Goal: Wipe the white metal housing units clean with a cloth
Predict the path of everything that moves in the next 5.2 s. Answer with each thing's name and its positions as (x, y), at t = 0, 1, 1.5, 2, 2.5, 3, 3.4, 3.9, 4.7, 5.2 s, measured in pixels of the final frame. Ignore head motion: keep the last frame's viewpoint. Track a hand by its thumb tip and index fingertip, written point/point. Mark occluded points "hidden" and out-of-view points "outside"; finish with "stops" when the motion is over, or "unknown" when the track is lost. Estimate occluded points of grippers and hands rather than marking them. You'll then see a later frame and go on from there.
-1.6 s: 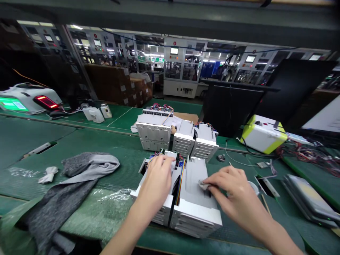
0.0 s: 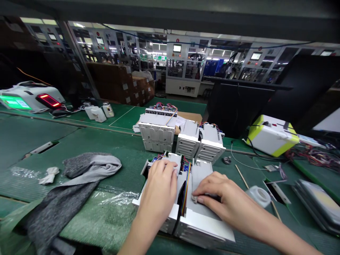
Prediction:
small crumpled gray wiping cloth: (195, 199) (194, 180) (194, 202) (193, 178) (194, 181) (197, 204) (197, 194) (193, 168) (194, 177) (211, 160)
left hand: (173, 172)/(178, 169) (173, 179)/(185, 171) (169, 185)/(186, 175) (171, 186)/(186, 176) (171, 185)/(185, 175) (171, 186)/(186, 176) (168, 186)/(183, 172) (168, 187)/(183, 174) (169, 185)/(183, 174) (170, 184)/(189, 170)
right hand: (198, 198)/(192, 200) (198, 185)/(196, 189) (202, 189)/(196, 197) (202, 181)/(196, 189) (200, 179)/(195, 185) (202, 187)/(196, 195) (201, 182)/(196, 189) (202, 175)/(196, 180) (201, 177)/(196, 185) (212, 160)/(205, 157)

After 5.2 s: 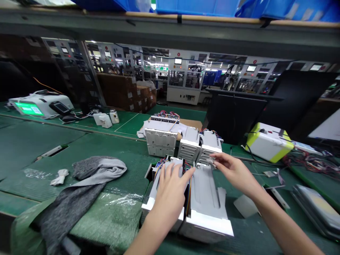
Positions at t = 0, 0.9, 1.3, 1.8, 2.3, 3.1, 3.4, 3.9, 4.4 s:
small crumpled gray wiping cloth: (211, 161) (196, 175) (198, 197) (198, 200) (200, 178) (204, 201) (201, 201) (199, 201) (205, 201)
left hand: (175, 183)/(192, 171) (173, 178)/(185, 175) stops
right hand: (212, 162)/(206, 159) (206, 174)/(198, 173) (206, 197)/(198, 201) (211, 198)/(206, 206) (208, 179)/(203, 184) (211, 189)/(203, 196) (208, 193)/(200, 201) (213, 200)/(202, 208) (211, 203)/(207, 213)

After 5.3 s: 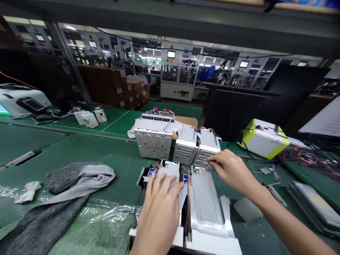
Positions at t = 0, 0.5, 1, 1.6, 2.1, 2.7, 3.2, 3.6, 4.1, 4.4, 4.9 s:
small crumpled gray wiping cloth: (209, 164) (204, 174) (198, 168) (201, 169) (196, 167) (197, 166) (202, 170) (209, 164) (208, 172) (208, 175) (208, 170)
left hand: (171, 194)/(184, 184) (174, 200)/(187, 185) (172, 200)/(188, 186) (173, 200)/(189, 186) (173, 200)/(189, 187) stops
right hand: (211, 164)/(205, 165) (207, 168)/(201, 169) (205, 165)/(199, 166) (203, 166)/(198, 167) (203, 165)/(199, 166) (203, 165)/(199, 167) (207, 167)/(202, 169) (210, 164)/(205, 168) (214, 168)/(209, 169) (211, 174)/(207, 175) (207, 162)/(208, 162)

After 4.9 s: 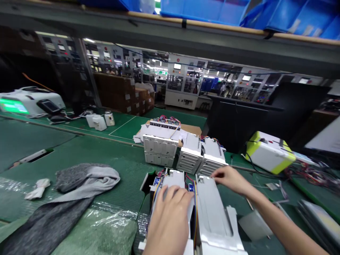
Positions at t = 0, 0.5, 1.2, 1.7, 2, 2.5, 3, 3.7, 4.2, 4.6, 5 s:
small crumpled gray wiping cloth: (212, 178) (211, 179) (213, 180) (220, 174) (219, 177) (222, 185) (214, 178) (220, 170) (218, 174) (231, 176) (231, 219)
right hand: (211, 170)/(212, 170) (213, 180)/(209, 182) (216, 179)/(210, 183) (219, 173)/(215, 175) (218, 175)/(213, 178) (221, 183)/(217, 184) (217, 178)/(214, 179) (219, 171)/(215, 173) (217, 172)/(215, 175) (229, 178)/(224, 181) (237, 220)/(232, 224)

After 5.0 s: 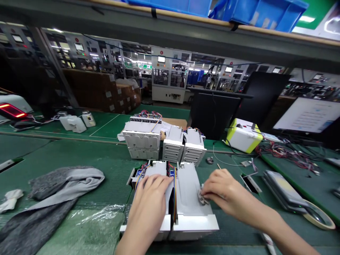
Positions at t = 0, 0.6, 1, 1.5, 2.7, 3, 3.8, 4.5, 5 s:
small crumpled gray wiping cloth: (202, 196) (207, 201) (205, 202) (204, 204) (200, 188) (199, 188) (204, 181) (201, 197) (205, 201)
left hand: (159, 191)/(174, 180) (206, 199)/(210, 199) (201, 198)/(208, 204) (198, 199)/(201, 208) (195, 184)/(199, 189) (200, 192)/(204, 186) (200, 179)/(207, 171) (197, 197)/(203, 191) (204, 198)/(206, 204)
right hand: (206, 195)/(203, 199) (216, 219)/(214, 185) (205, 231)/(210, 182) (202, 230)/(212, 182) (200, 230)/(209, 183) (203, 230)/(211, 182) (206, 226)/(212, 182) (197, 212)/(204, 179) (204, 197)/(200, 184)

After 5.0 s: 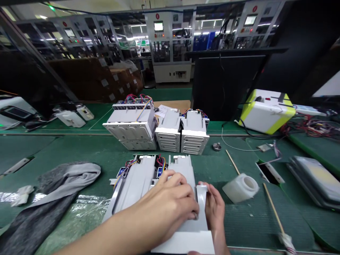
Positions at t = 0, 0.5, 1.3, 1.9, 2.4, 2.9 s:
small crumpled gray wiping cloth: (195, 215) (194, 215) (180, 215) (184, 204) (229, 232) (96, 219)
left hand: (193, 213)/(197, 218) (188, 213)/(193, 218) (176, 211)/(183, 220) (176, 212)/(182, 214) (229, 239)/(223, 240) (89, 225)/(101, 216)
right hand: (202, 197)/(200, 177) (200, 198)/(201, 177) outside/(209, 189) (190, 253)/(208, 188) (247, 226)/(234, 198) (208, 253)/(210, 224)

